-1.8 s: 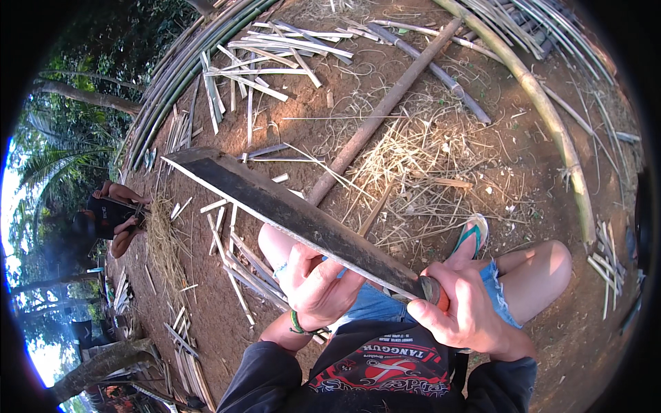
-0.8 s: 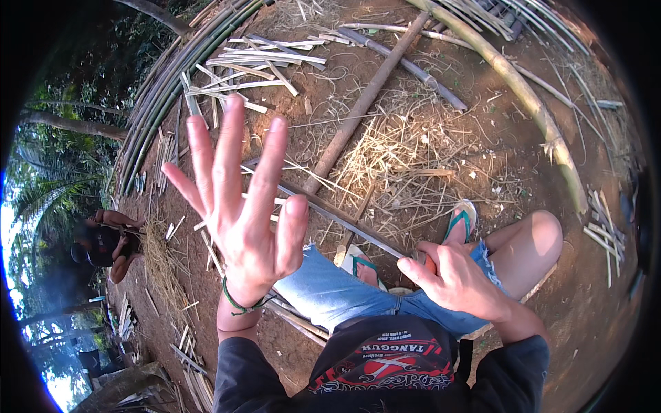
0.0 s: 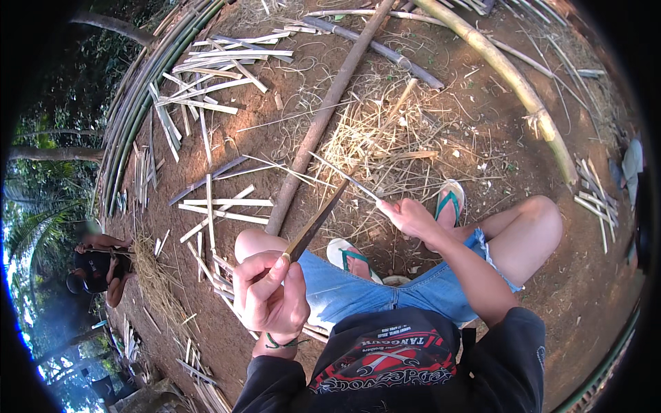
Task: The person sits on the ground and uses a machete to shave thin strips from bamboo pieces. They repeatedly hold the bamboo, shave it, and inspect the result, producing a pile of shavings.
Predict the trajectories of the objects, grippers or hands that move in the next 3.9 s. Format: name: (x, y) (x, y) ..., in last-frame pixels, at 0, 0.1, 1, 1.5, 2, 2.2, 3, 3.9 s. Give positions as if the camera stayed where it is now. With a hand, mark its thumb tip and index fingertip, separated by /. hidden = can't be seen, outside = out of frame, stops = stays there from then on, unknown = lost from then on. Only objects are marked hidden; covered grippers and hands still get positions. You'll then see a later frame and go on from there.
machete with orange handle: (356, 184) (365, 189) (286, 207) (343, 187) (319, 190) (379, 194) (242, 225) (266, 225)
dark tapered bamboo piece: (320, 219) (318, 220) (294, 220) (299, 217) (299, 212) (303, 203) (288, 204) (303, 210)
left hand: (289, 266)/(284, 266) (286, 265)/(281, 264) (255, 263)/(250, 260) (263, 263)/(258, 261) (261, 266)/(251, 261) (253, 255)/(243, 249) (260, 238)/(249, 235) (279, 251)/(272, 247)
right hand: (377, 206)/(401, 226) (382, 204)/(402, 225) (340, 241)/(368, 253) (367, 213)/(390, 231) (361, 221)/(385, 235) (385, 203)/(400, 229) (338, 267)/(365, 264) (354, 273)/(369, 261)

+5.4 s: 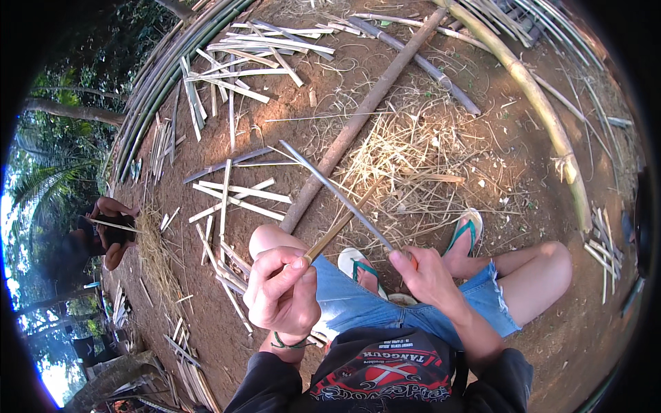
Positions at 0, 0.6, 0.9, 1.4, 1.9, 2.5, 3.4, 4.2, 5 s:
machete with orange handle: (346, 202) (387, 205) (342, 211) (318, 215) (345, 204) (362, 186) (284, 212) (301, 212) (373, 198)
dark tapered bamboo piece: (344, 220) (350, 221) (344, 220) (341, 218) (343, 222) (313, 200) (328, 218) (333, 221) (341, 219)
left hand: (307, 268)/(300, 261) (311, 274)/(304, 266) (306, 268)/(295, 262) (283, 257)/(275, 246) (290, 260)/(281, 252) (252, 211)/(234, 187) (287, 245)/(276, 227) (287, 252)/(274, 233) (287, 253)/(276, 231)
right hand: (392, 257)/(405, 270) (407, 239)/(421, 260) (391, 255)/(401, 265) (374, 265)/(392, 274) (391, 245)/(405, 260) (382, 230)/(387, 257) (353, 286)/(376, 290) (360, 281)/(383, 285) (393, 234)/(405, 257)

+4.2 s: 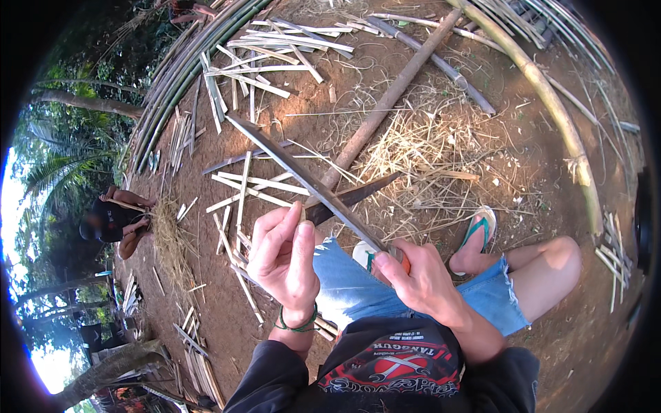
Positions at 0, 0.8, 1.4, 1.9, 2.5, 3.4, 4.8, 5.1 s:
machete with orange handle: (320, 192) (389, 188) (407, 197) (377, 190) (367, 193) (366, 190) (408, 192) (408, 194)
dark tapered bamboo piece: (351, 197) (359, 196) (351, 193) (347, 197) (341, 198) (344, 199) (336, 194) (334, 197)
left hand: (306, 226)/(295, 206) (306, 225)/(297, 205) (287, 217)/(277, 203) (265, 212)/(289, 228) (253, 220)/(274, 236) (266, 231)/(281, 245) (257, 224)/(264, 236) (259, 223)/(267, 236)
right hand: (375, 260)/(397, 268) (408, 223)/(419, 247) (414, 217)/(414, 245) (392, 221)/(399, 247) (389, 225)/(400, 245) (393, 220)/(408, 236) (417, 209)/(428, 223) (419, 209)/(430, 226)

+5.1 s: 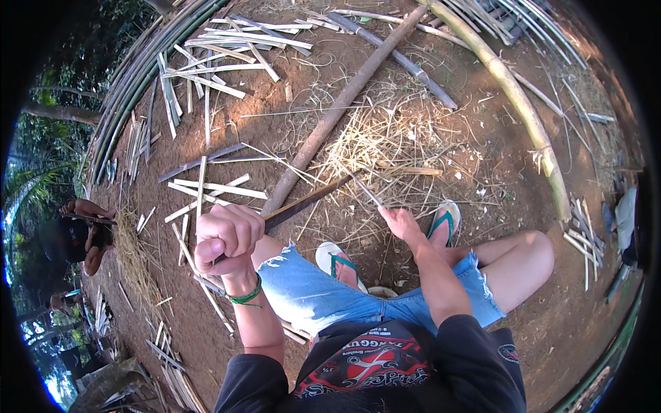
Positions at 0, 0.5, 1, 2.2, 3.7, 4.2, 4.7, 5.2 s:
machete with orange handle: (369, 192) (379, 191) (305, 185) (311, 197) (287, 204) (352, 188) (366, 194) (376, 199)
dark tapered bamboo piece: (294, 208) (295, 206) (289, 200) (293, 185) (301, 208) (308, 203) (299, 196) (286, 189)
left hand: (217, 244)/(226, 254) (208, 235)/(224, 247) (195, 213)/(220, 228) (184, 201)/(217, 203) (217, 234)/(246, 242) (214, 234)/(244, 239) (193, 227)/(226, 228) (172, 211)/(200, 208)
right hand: (381, 207)/(393, 222) (388, 202)/(390, 217) (335, 220)/(353, 238) (340, 241)/(351, 247) (338, 262)/(349, 261) (365, 224)/(374, 237) (374, 213)/(378, 237) (384, 217)/(388, 235)

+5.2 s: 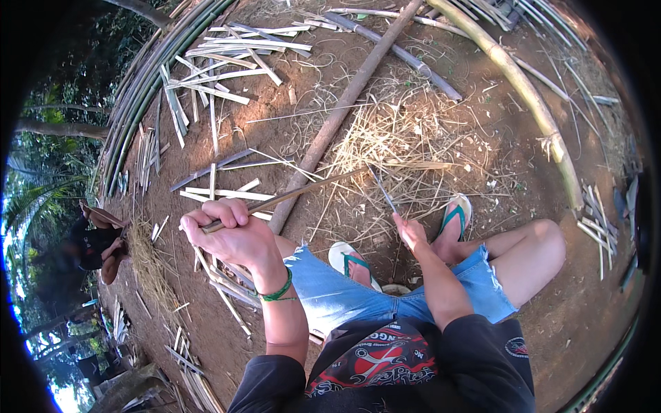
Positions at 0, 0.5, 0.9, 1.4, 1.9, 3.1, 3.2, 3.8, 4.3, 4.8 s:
machete with orange handle: (386, 196) (322, 190) (333, 188) (330, 180) (372, 186) (375, 188) (358, 184) (373, 177) (331, 86) (315, 18)
dark tapered bamboo piece: (289, 194) (280, 190) (285, 192) (283, 179) (280, 164) (288, 167) (287, 170) (259, 216) (287, 260) (336, 212)
left hand: (179, 221)/(206, 218) (174, 205)/(198, 214) (181, 209)/(205, 219) (169, 198)/(192, 194) (162, 176)/(200, 168) (173, 172)/(211, 167) (172, 175)/(208, 171) (168, 242)/(190, 247) (236, 400)/(260, 387) (365, 394)/(361, 380)
right hand: (396, 214)/(400, 232) (346, 223)/(362, 236) (355, 218)/(368, 233) (352, 208)/(365, 224) (377, 206)/(381, 226) (380, 206)/(385, 227) (370, 205)/(379, 224) (366, 206)/(374, 216) (313, 127)/(330, 135) (318, 72)/(329, 68)

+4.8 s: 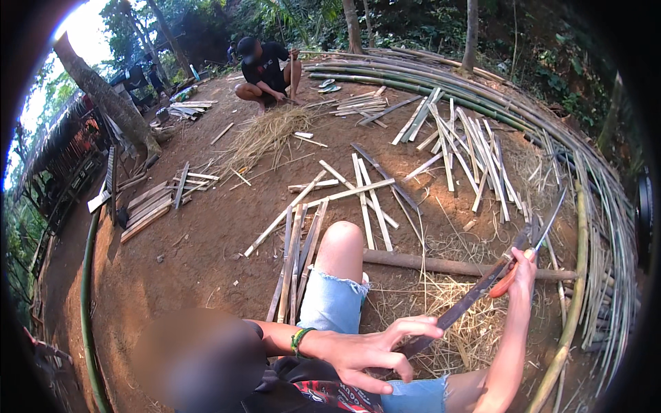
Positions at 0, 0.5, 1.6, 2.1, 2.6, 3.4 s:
machete with orange handle: (545, 229) (587, 248) (529, 238) (542, 242) (541, 265) (507, 257)
dark tapered bamboo piece: (463, 305) (550, 243) (493, 249) (493, 260) (482, 246) (475, 236)
left hand: (387, 390)/(409, 379) (454, 296)/(474, 254) (500, 232)/(504, 225) (495, 248)/(500, 242) (482, 231)/(487, 224) (474, 226)/(471, 219)
right hand: (515, 248)/(518, 253) (546, 249)/(552, 256) (484, 271)/(494, 272) (495, 272)/(504, 271) (502, 292)/(509, 293) (473, 309)/(475, 316)

